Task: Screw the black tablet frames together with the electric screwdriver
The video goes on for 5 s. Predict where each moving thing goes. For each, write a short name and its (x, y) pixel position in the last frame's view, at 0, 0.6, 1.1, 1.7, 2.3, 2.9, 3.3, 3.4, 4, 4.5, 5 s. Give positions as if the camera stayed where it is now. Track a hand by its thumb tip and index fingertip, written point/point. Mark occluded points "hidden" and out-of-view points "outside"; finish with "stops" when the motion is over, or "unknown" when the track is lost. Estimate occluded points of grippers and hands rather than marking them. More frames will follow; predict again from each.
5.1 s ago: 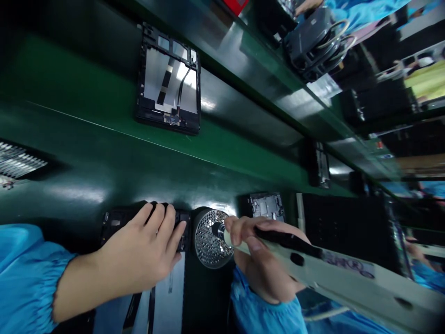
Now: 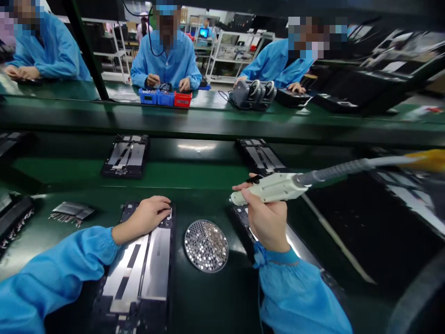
white electric screwdriver: (271, 189) (274, 201) (227, 215) (224, 216) (179, 209) (179, 212) (174, 215) (174, 214) (206, 214) stops
left hand: (170, 208)/(173, 212) (168, 238)/(175, 220) (176, 258)/(178, 233) (177, 259)/(177, 235) (176, 262)/(178, 236) (176, 260)/(179, 237) (173, 258)/(177, 237) (173, 259)/(177, 237) stops
right hand: (242, 189)/(245, 187) (238, 199)/(244, 184) (204, 218)/(202, 206) (204, 220)/(202, 207) (172, 217)/(164, 203) (173, 222)/(165, 205) (169, 222)/(163, 212) (168, 221)/(162, 211) (191, 220)/(187, 206) stops

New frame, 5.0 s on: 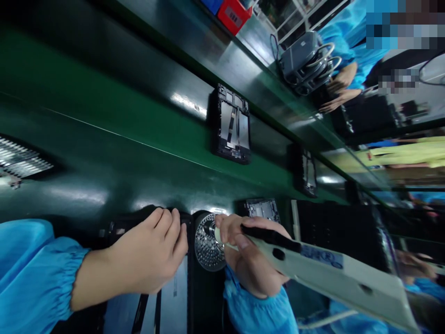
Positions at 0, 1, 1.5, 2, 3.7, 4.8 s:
white electric screwdriver: (313, 263) (314, 263) (316, 265) (338, 288) hidden (249, 300)
right hand: (238, 234)/(248, 223) (240, 234)/(250, 224) (240, 234)/(251, 222) (259, 251)/(277, 237) unknown

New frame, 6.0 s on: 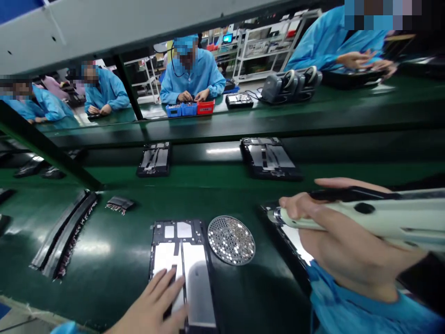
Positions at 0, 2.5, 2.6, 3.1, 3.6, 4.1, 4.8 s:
white electric screwdriver: (369, 218) (306, 178) (307, 179) (303, 178) (305, 177) (297, 181) (249, 203)
black tablet frame: (179, 274) (149, 158) stops
black tablet frame: (154, 159) (165, 253) (171, 252) stops
left hand: (180, 325)/(190, 297) (177, 287)/(181, 285) unknown
right hand: (295, 195)/(320, 182) (262, 179)/(284, 171) (263, 180)/(284, 172) (266, 179)/(283, 170) (265, 180)/(282, 170) (260, 183)/(272, 172) (225, 207)/(226, 195)

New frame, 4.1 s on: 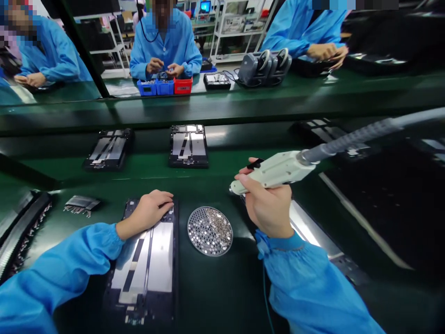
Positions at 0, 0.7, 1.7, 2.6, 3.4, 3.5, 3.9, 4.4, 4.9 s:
white electric screwdriver: (275, 173) (231, 204) (200, 208) (176, 199) (174, 202) (173, 201) (190, 202) (203, 204) (192, 209)
left hand: (171, 202)/(174, 203) (178, 243)/(181, 220) (180, 246)/(182, 221) (177, 242)/(181, 221) stops
right hand: (239, 176)/(250, 163) (204, 206)/(205, 193) (189, 214)/(183, 204) (175, 206)/(167, 191) (172, 209)/(165, 199) (171, 207)/(165, 199) (187, 207)/(181, 192) (192, 212)/(186, 199) (188, 213)/(182, 199)

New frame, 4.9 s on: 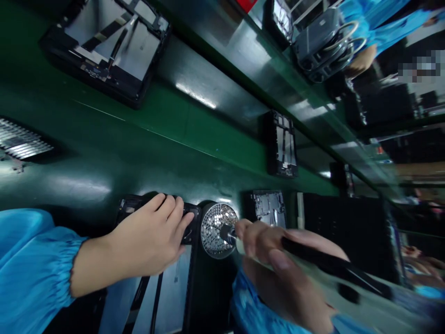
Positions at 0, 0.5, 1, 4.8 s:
white electric screwdriver: (344, 286) (304, 303) (257, 283) (443, 322)
right hand: (268, 248)/(292, 236) (231, 259)/(244, 244) (218, 259)/(221, 251) (307, 253)/(357, 248)

